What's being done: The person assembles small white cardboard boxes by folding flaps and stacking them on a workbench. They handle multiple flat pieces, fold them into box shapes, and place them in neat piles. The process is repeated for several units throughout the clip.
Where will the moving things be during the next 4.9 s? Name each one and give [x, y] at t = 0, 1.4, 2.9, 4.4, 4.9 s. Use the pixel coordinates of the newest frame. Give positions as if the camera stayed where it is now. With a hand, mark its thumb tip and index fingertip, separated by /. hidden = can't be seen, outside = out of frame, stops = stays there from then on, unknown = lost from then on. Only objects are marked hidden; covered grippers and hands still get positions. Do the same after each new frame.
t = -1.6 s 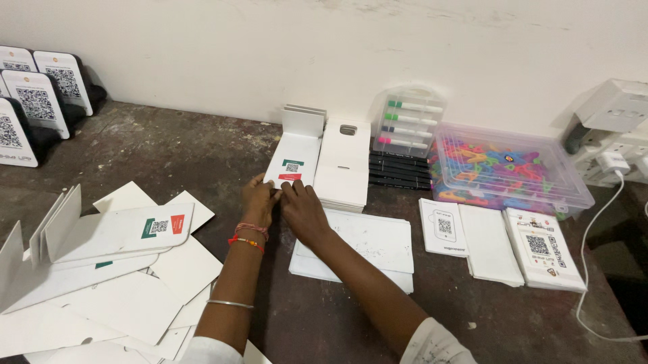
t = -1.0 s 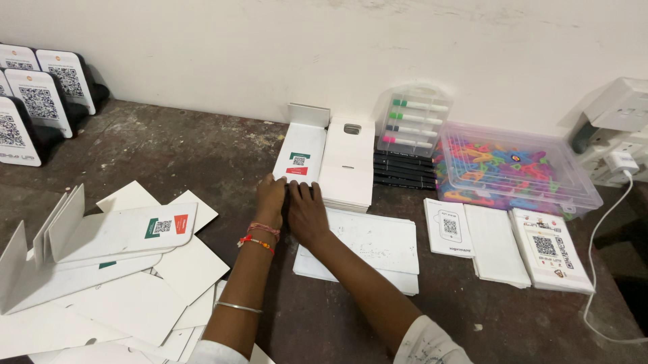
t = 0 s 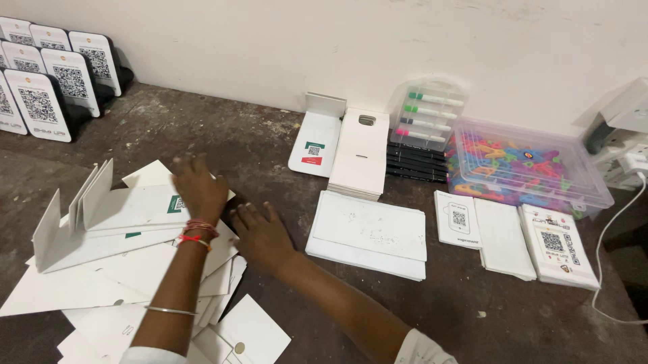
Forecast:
white L-shaped QR code stands: [137, 207] [227, 226] [264, 216] [317, 173] [326, 157]
white L-shaped QR code stands: [106, 246] [203, 256] [207, 234] stops
left hand: [218, 179]/[202, 158] [202, 193]/[207, 180] [223, 197]/[217, 181] [286, 188]/[269, 178] [292, 171]/[295, 166]
right hand: [230, 242]/[235, 213] [242, 268]/[269, 221] [276, 233]/[287, 219] [318, 189]/[314, 199] [309, 209]/[305, 195]

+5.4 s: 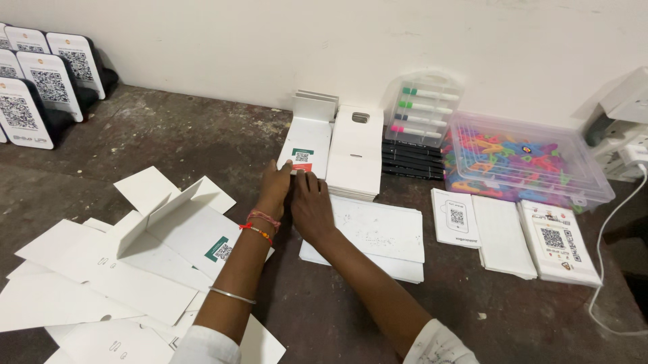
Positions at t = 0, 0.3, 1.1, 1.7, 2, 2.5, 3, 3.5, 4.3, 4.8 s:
white L-shaped QR code stands: [306, 145] [309, 141] [291, 154] [291, 154] [291, 154] [291, 154] [291, 154] [291, 154] hidden hidden
white L-shaped QR code stands: [187, 238] [187, 238] [192, 242] [216, 208] [239, 196] [231, 205] [284, 180] [295, 168] [307, 147] [309, 143]
left hand: [289, 161]/[280, 162] [289, 172]/[267, 159] [170, 203]/[150, 175] [175, 179]/[178, 165] [196, 182]/[193, 162] [197, 203]/[192, 198] [256, 194]/[231, 181] [266, 188]/[260, 178] [280, 169]/[286, 169] [287, 162]/[298, 168]
right hand: [298, 204]/[300, 185] [291, 201]/[301, 174] [261, 213]/[282, 203] [260, 218]/[273, 192] [283, 206]/[284, 179] [265, 222]/[274, 212] [307, 198]/[303, 210] [303, 196]/[325, 180] [290, 211]/[297, 188] [296, 211]/[301, 184]

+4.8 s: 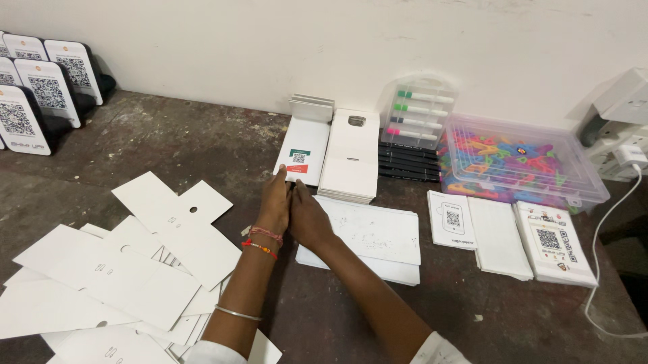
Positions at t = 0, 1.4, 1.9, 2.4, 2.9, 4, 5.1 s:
T-shaped white cardboard box blanks: [106, 275] [110, 282] [121, 295] [117, 289] [132, 275] [129, 295] [293, 258]
loose pile of white cardboard blanks: [119, 308] [155, 277] [155, 285] [161, 278] [171, 269] [177, 248] [174, 290]
left hand: [282, 166]/[293, 172] [195, 325]/[151, 287] [167, 334]/[105, 322] [147, 299]/[103, 310] [169, 297]/[118, 301] [118, 279]/[107, 262] [255, 229]/[226, 211]
right hand: [292, 215]/[296, 188] [211, 306]/[227, 249] [190, 341]/[210, 280] [176, 347]/[204, 268] [192, 323]/[206, 253] [189, 322]/[222, 252] [357, 286]/[333, 238]

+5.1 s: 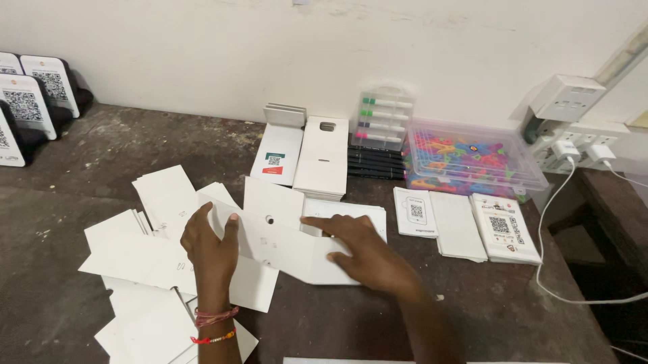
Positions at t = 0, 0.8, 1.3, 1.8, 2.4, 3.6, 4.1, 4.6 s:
T-shaped white cardboard box blanks: [271, 243] [351, 241] [361, 234] [361, 235] [383, 226] [438, 287] [429, 304] [426, 303]
left hand: [237, 219]/[210, 205] [278, 230]/[274, 222] [282, 239]/[283, 229] [289, 244]/[284, 239] [293, 220]/[295, 210] [358, 287]/[353, 280] [353, 300]/[343, 284] [347, 299]/[332, 272]
right hand: [326, 260]/[305, 220] [410, 236]/[401, 228] [417, 234]/[411, 226] [415, 236]/[409, 229] [457, 208]/[458, 192] [502, 257]/[493, 259] [497, 283]/[497, 279] [494, 284]/[495, 279]

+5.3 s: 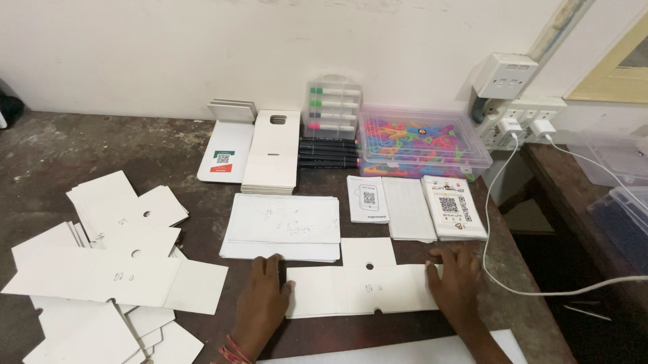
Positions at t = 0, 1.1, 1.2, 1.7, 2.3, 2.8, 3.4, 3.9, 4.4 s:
T-shaped white cardboard box blanks: [123, 277] [123, 277] [123, 277] [123, 277] [123, 277] [131, 272] [159, 222] [168, 213] [159, 230]
left hand: [291, 286]/[276, 261] [257, 258]/[234, 216] [255, 258]/[233, 216] [255, 259]/[232, 218] [212, 257]/[191, 226] [140, 263]/[119, 241] [142, 238]/[88, 235] [161, 255]/[104, 236] [157, 261]/[146, 256]
right hand: [429, 264]/[436, 252] [331, 260]/[342, 221] [330, 263]/[342, 222] [327, 266]/[339, 221] [306, 265]/[317, 218] [185, 322]/[192, 258] [202, 246]/[231, 209] [219, 232]/[248, 204] [184, 267]/[217, 214]

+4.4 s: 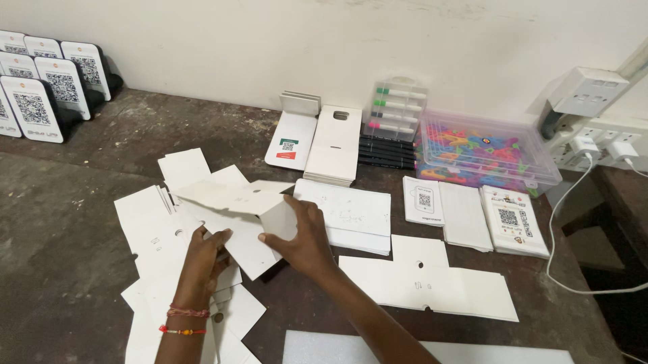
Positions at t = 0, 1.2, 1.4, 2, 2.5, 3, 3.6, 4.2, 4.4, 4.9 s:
T-shaped white cardboard box blanks: [238, 202] [348, 212] [372, 216] [373, 222] [402, 240] [429, 286] stops
left hand: [228, 231]/[216, 225] [265, 207]/[255, 193] [284, 205]/[280, 194] [307, 213]/[304, 205] [327, 227]/[322, 213] [350, 272]/[351, 259] [352, 273]/[350, 256] [376, 321]/[380, 262] [375, 315]/[380, 260] [385, 313]/[386, 259]
right hand: [258, 238]/[288, 194] [383, 213]/[385, 206] [406, 216]/[411, 209] [404, 223]/[409, 218] [436, 225]/[439, 212] [451, 259]/[454, 255] [448, 261]/[452, 255] [462, 322]/[465, 261] [465, 323]/[465, 262] [462, 324]/[465, 267]

